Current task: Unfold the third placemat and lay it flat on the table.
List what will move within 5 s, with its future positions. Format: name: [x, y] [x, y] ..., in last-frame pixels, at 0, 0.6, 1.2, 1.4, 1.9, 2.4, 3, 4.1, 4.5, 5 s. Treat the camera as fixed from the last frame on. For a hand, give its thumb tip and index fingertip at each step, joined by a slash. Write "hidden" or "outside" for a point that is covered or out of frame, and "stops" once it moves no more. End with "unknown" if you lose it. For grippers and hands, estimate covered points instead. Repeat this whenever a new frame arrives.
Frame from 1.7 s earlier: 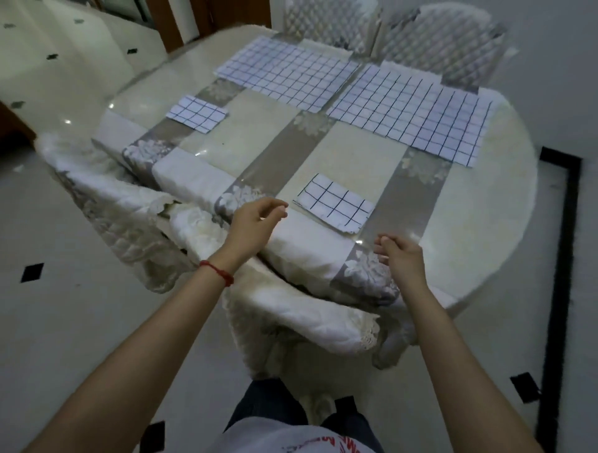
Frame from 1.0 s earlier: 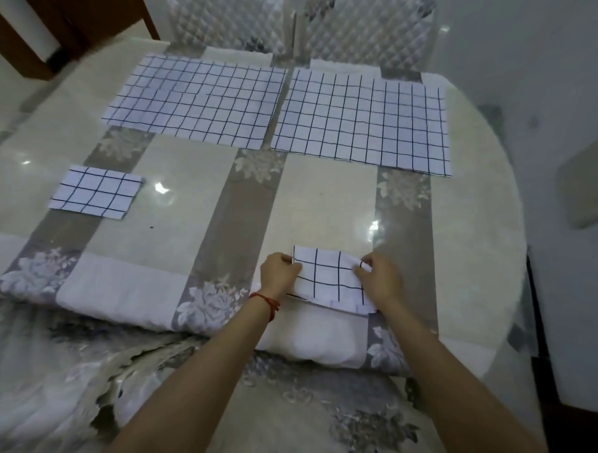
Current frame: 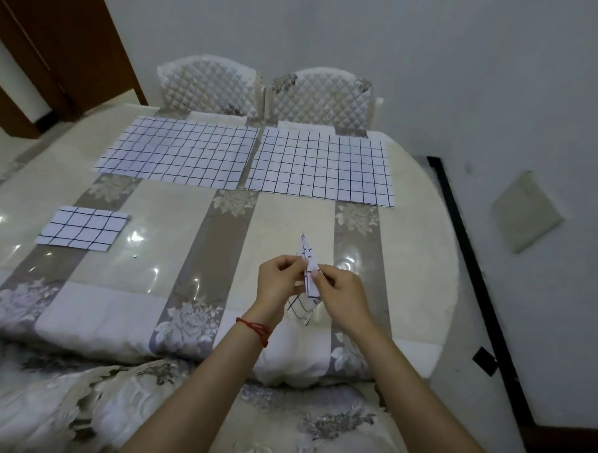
white grid-patterned placemat: [309, 277] [322, 273] [275, 284] [267, 295] [299, 285] [340, 269] [315, 268] [332, 297] [330, 296] [325, 265]
left hand: [304, 260]/[310, 262] [278, 238]/[277, 239] [299, 239]/[300, 238] [295, 231]/[295, 234] [277, 230]/[276, 232] [296, 253]/[272, 259] [342, 217]/[322, 227] [350, 185]/[357, 180] [335, 178]/[350, 182] [292, 176]/[293, 186]
right hand: [314, 268]/[305, 282] [363, 225]/[370, 241] [302, 249]/[303, 224] [301, 250]/[306, 239] [325, 246]/[326, 253] [356, 212]/[354, 214] [333, 209]/[342, 211] [355, 177]/[344, 176] [354, 183]/[341, 182] [372, 180]/[366, 195]

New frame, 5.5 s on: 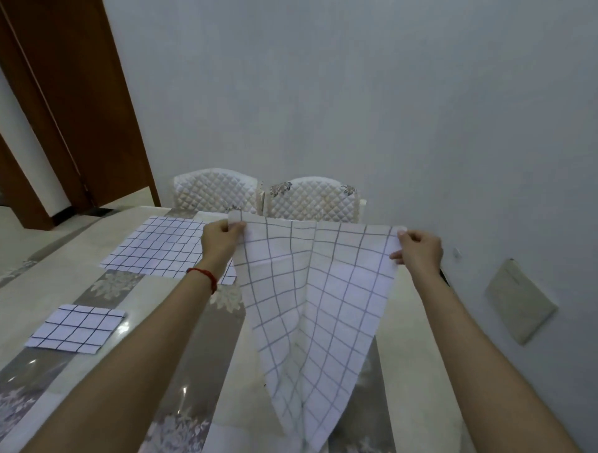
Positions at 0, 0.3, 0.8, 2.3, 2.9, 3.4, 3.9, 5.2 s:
white grid-patterned placemat: [310, 313] [314, 261] [322, 301] [341, 369] [354, 390] [352, 390] [316, 371] [311, 370]
left hand: [244, 221]/[243, 229] [246, 180]/[248, 176] [259, 292]/[265, 279] [280, 356]/[281, 360] [250, 396]/[255, 386] [252, 365]/[254, 372] [220, 361]/[219, 355] [238, 328]/[237, 332]
right hand: [401, 231]/[396, 241] [424, 200]/[418, 202] [419, 309]/[409, 305] [394, 442]/[395, 443] outside outside [414, 440]/[416, 441] [339, 359]/[351, 349]

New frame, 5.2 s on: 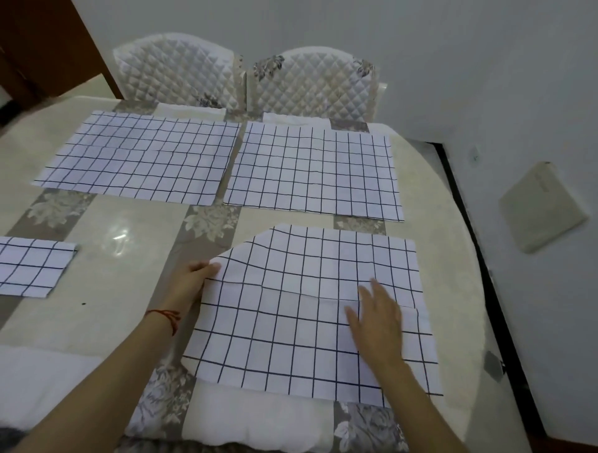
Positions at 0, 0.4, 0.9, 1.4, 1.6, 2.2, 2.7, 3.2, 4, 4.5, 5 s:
white grid-patterned placemat: [313, 310] [303, 308] [303, 302] [298, 303] [298, 303] [299, 305] [302, 301] stops
left hand: [221, 266]/[221, 269] [208, 237]/[217, 242] [220, 232]/[215, 232] [218, 237]/[205, 246] [216, 273]/[200, 278] [193, 294]/[187, 302] [255, 292]/[248, 277] [287, 312]/[273, 290] [291, 313]/[274, 289] [246, 250]/[232, 232] [245, 305]/[230, 276]
right hand: [348, 301]/[362, 286] [313, 307]/[320, 288] [311, 303]/[319, 283] [302, 301]/[309, 283] [301, 302]/[309, 282] [341, 315]/[356, 293] [311, 303]/[317, 285] [348, 278]/[364, 260] [308, 302]/[319, 283] [305, 303]/[316, 280] [304, 306]/[316, 279]

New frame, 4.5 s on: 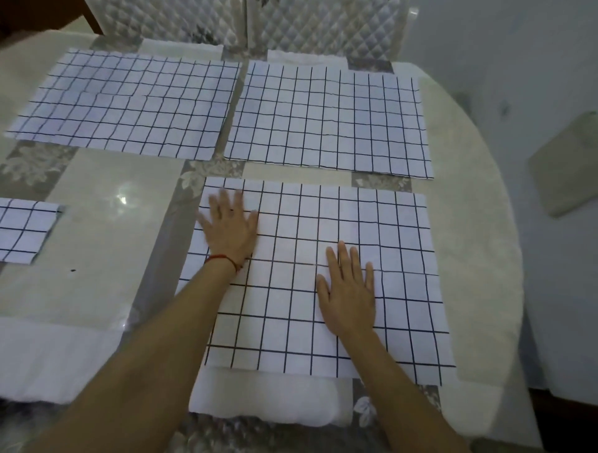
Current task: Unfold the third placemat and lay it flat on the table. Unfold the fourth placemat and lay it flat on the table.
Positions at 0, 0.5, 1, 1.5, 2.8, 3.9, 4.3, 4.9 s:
white grid-patterned placemat: [21, 230] [21, 230] [21, 230] [21, 230] [2, 240] outside outside outside
left hand: [252, 212]/[236, 191] [253, 273]/[235, 240] [228, 302]/[218, 270] [63, 249]/[67, 234] outside outside outside outside
right hand: [322, 272]/[333, 246] [320, 275]/[333, 245] [318, 275]/[332, 248] [151, 279]/[163, 255] [15, 229]/outside outside outside outside

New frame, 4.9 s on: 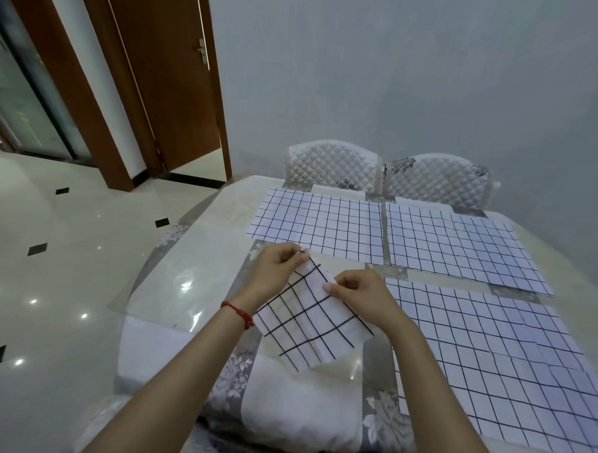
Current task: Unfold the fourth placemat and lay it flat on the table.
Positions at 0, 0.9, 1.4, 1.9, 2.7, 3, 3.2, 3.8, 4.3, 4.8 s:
white grid-patterned placemat: [310, 314] [319, 323] [306, 307] [300, 283] [325, 326] [316, 327] [301, 310] [296, 293] [305, 294] [283, 308]
left hand: [307, 252]/[309, 259] [322, 267]/[323, 274] [298, 275]/[301, 277] [219, 240]/[223, 248] [262, 234]/[266, 234] [327, 256]/[325, 254] [299, 227]/[287, 246] [253, 217]/[255, 234] [248, 225]/[252, 229] [289, 233]/[279, 237]
right hand: [321, 283]/[334, 296] [317, 273]/[321, 280] [325, 271]/[333, 282] [387, 254]/[395, 273] [342, 248]/[343, 255] [320, 248]/[322, 255] [340, 269]/[362, 280] [362, 248]/[363, 258] [364, 241]/[376, 253] [313, 241]/[323, 225]

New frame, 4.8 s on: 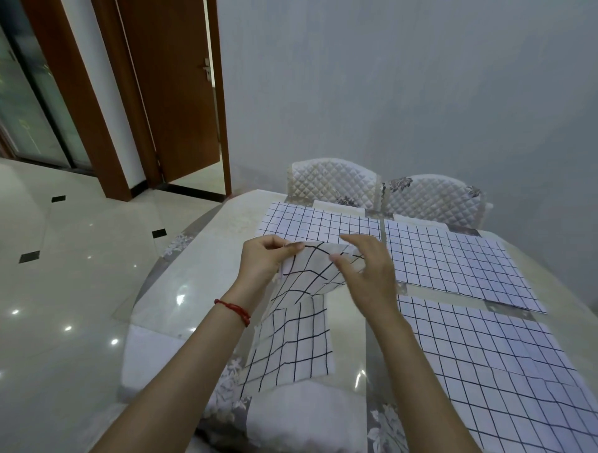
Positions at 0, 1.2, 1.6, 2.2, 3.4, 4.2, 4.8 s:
white grid-patterned placemat: [297, 316] [305, 315] [274, 268] [315, 279] [284, 338] [293, 335] [294, 332]
left hand: [304, 244]/[295, 248] [316, 235]/[319, 240] [282, 173]/[278, 188] [241, 137]/[246, 146] [225, 265]/[218, 272] [237, 262]/[234, 271] [244, 262]/[236, 255]
right hand: [327, 252]/[336, 238] [321, 241]/[324, 247] [342, 283]/[357, 288] [373, 263]/[377, 272] [342, 286]/[342, 289] [352, 283]/[352, 288] [348, 276]/[354, 279]

